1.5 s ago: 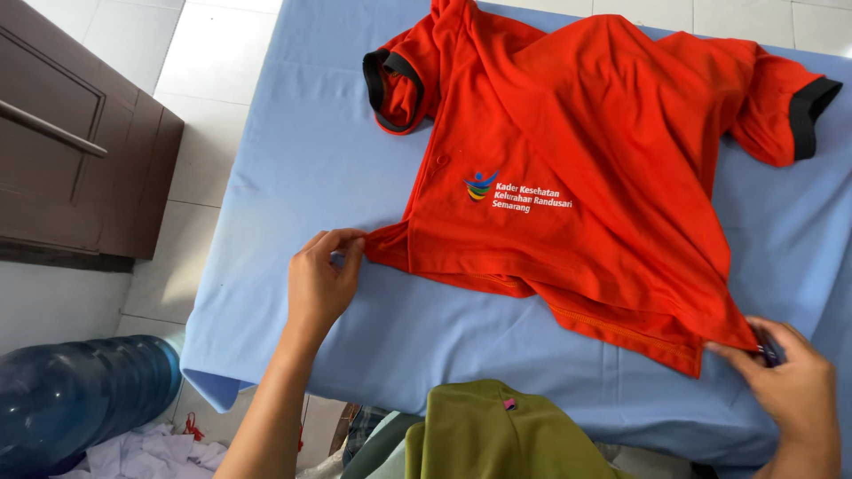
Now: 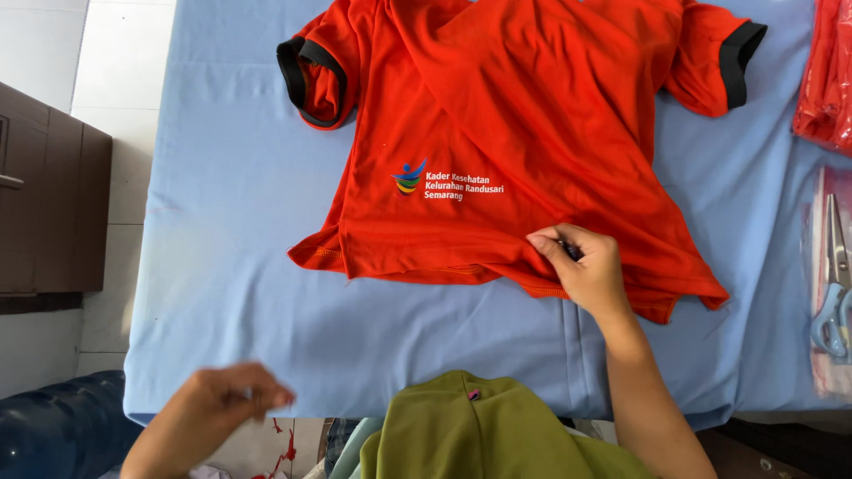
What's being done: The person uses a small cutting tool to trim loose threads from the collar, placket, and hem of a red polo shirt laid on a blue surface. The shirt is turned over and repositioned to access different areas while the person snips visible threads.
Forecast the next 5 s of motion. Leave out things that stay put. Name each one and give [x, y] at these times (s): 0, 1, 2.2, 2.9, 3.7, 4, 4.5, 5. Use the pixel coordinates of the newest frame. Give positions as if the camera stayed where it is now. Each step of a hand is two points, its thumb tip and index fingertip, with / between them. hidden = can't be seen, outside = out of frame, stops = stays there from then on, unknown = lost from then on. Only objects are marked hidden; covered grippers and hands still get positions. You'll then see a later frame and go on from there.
red polo shirt: [513, 133] [510, 136] [497, 142] [511, 131] [498, 141] stops
small black thread snips: [570, 249] [580, 255] [622, 316] [807, 373] [618, 304] [592, 325] [601, 335] [581, 299]
left hand: [283, 395]/[290, 402] [462, 259]/[467, 266] [476, 288]/[474, 248] [363, 194]/[371, 197] [553, 313]/[544, 307] [544, 308]/[539, 310] [537, 313]/[534, 317] [548, 303]/[540, 280]
right hand: [534, 239]/[532, 240] [551, 252]/[546, 262] [599, 336]/[602, 341] [737, 348]/[750, 351] [577, 296]/[585, 288] [573, 322]/[575, 309] [572, 325]/[583, 325] [555, 287]/[556, 295]

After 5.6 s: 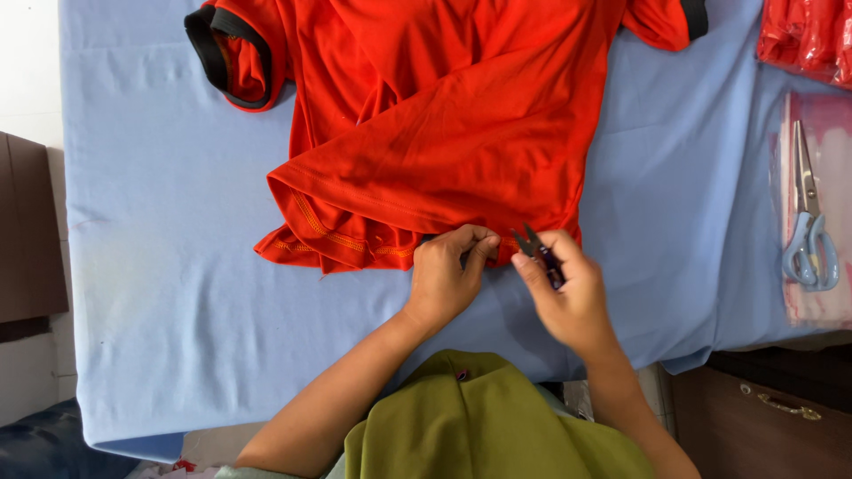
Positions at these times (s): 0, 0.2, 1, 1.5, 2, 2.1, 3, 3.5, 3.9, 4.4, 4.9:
red polo shirt: [446, 104] [445, 105] [445, 100] [449, 96] [446, 99] [445, 100] [447, 100] [449, 106] [453, 112] [443, 95] [432, 94]
small black thread snips: [539, 255] [518, 259] [508, 255] [502, 254] [502, 252] [505, 254] [512, 251] [701, 287] [611, 286] [546, 218] [524, 217]
left hand: [493, 236]/[494, 247] [487, 235]/[487, 247] [493, 239]/[487, 245] [490, 240]/[484, 251] [490, 240]/[484, 250] [490, 238]/[484, 246] [489, 236]/[487, 244] [327, 294]/[354, 311] [168, 440]/[164, 436] [500, 241]/[493, 196] [486, 212]/[486, 208]
right hand: [517, 255]/[525, 254] [502, 257]/[513, 258] [502, 257]/[512, 250] [499, 255]/[507, 250] [499, 254]/[507, 249] [500, 254]/[509, 249] [513, 257]/[517, 250] [654, 274]/[666, 271] [581, 280]/[584, 273] [526, 215]/[518, 233] [501, 214]/[492, 232]

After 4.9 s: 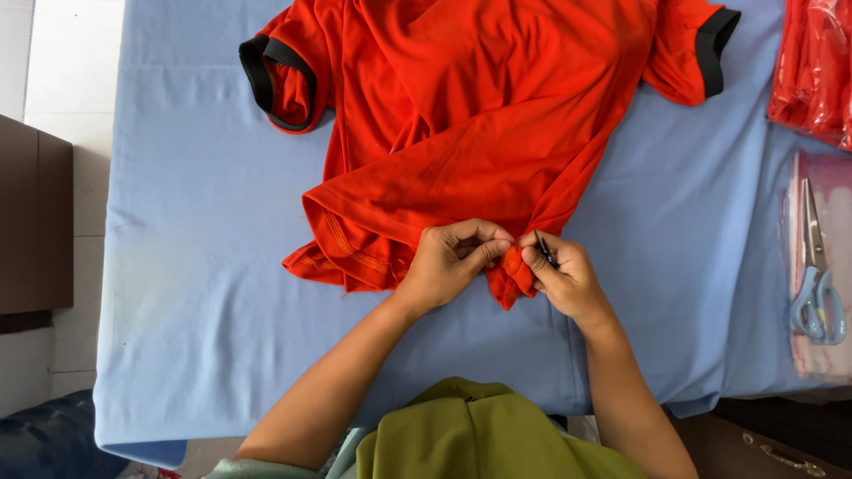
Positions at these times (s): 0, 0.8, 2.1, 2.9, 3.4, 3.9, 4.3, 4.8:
small black thread snips: [546, 251] [531, 267] [525, 255] [586, 239] [593, 245] [627, 264] [613, 314] [590, 235]
left hand: [512, 244]/[512, 240] [503, 236]/[506, 236] [500, 235]/[502, 233] [513, 241]/[510, 238] [517, 241]/[518, 239] [497, 233]/[501, 237] [503, 234]/[507, 241] [485, 225]/[491, 229]
right hand: [523, 247]/[513, 262] [515, 264]/[524, 264] [516, 253]/[526, 250] [560, 233]/[556, 236] [564, 238]/[564, 241] [612, 246]/[602, 245] [556, 295]/[591, 262] [552, 227]/[553, 229]

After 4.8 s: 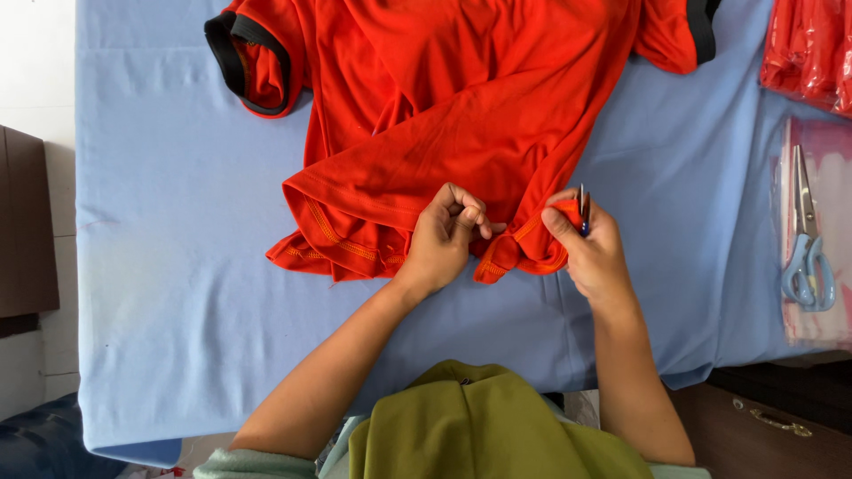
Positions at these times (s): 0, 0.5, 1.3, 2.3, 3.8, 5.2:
red polo shirt: [453, 114] [459, 113] [455, 111] [459, 108] [468, 108] [476, 117]
small black thread snips: [583, 213] [544, 175] hidden [511, 228] [697, 202] [510, 192]
left hand: [475, 207]/[482, 211] [480, 209]/[482, 219] [478, 201]/[481, 206] [471, 203]/[472, 211] [332, 245]/[303, 215] [276, 230]/[269, 226]
right hand: [544, 206]/[545, 209] [515, 189]/[525, 197] [544, 203]/[545, 205] [503, 231]/[517, 234] [664, 167]/[672, 196] [486, 210]/[478, 196]

